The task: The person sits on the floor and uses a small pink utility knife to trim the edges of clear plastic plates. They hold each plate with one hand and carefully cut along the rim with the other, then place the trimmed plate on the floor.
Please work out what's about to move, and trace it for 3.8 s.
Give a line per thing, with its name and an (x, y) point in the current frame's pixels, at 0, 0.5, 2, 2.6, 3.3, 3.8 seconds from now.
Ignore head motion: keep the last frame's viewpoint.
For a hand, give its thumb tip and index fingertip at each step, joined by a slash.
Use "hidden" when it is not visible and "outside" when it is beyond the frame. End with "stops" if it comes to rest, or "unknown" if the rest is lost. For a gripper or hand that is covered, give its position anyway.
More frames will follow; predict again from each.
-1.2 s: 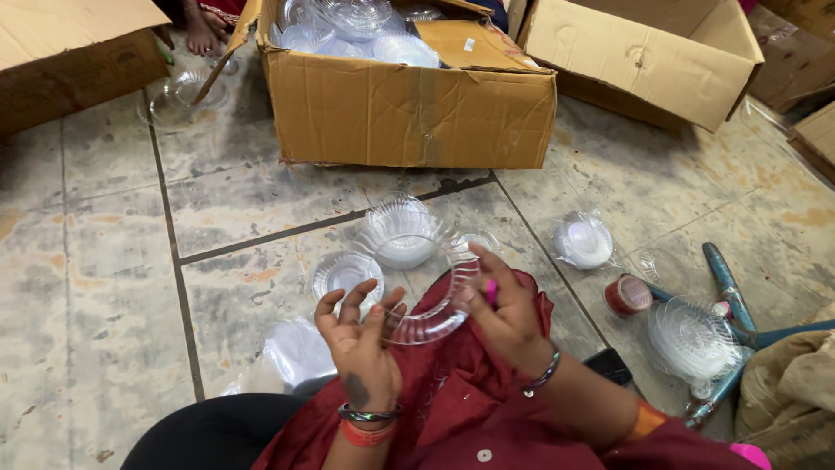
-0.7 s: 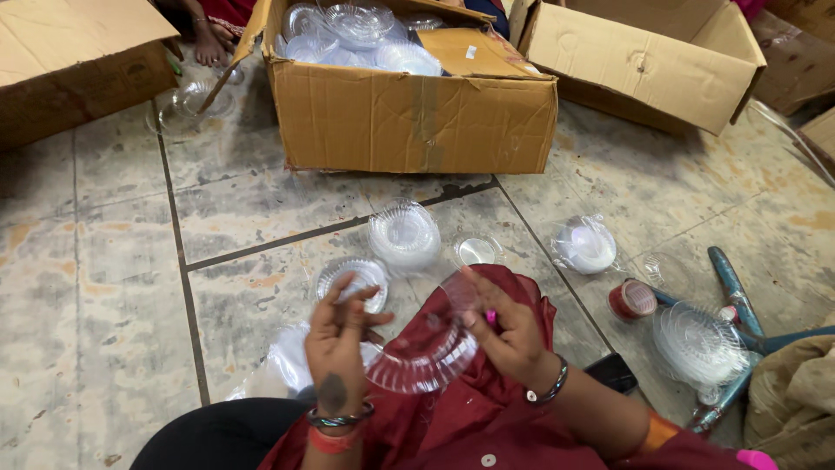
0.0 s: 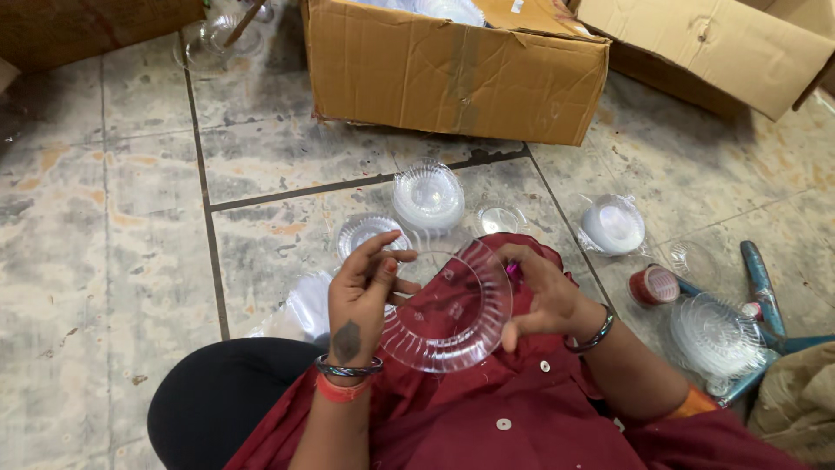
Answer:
pink utility knife: (513, 270) hidden (500, 284) (489, 294) (510, 307) (509, 309)
bundle of clear plastic bags: (300, 311) (300, 311) (301, 310) (296, 277) (287, 213) (181, 332)
left hand: (391, 260)/(395, 234) (390, 259)/(398, 237) (382, 296)/(368, 283) (335, 327)/(334, 302) (238, 201)/(235, 195) (363, 322)/(361, 294)
right hand: (511, 351)/(490, 262) (491, 339)/(499, 270) (481, 273)/(481, 260) (471, 289)/(468, 273) (478, 309)/(474, 301) (481, 323)/(470, 313)

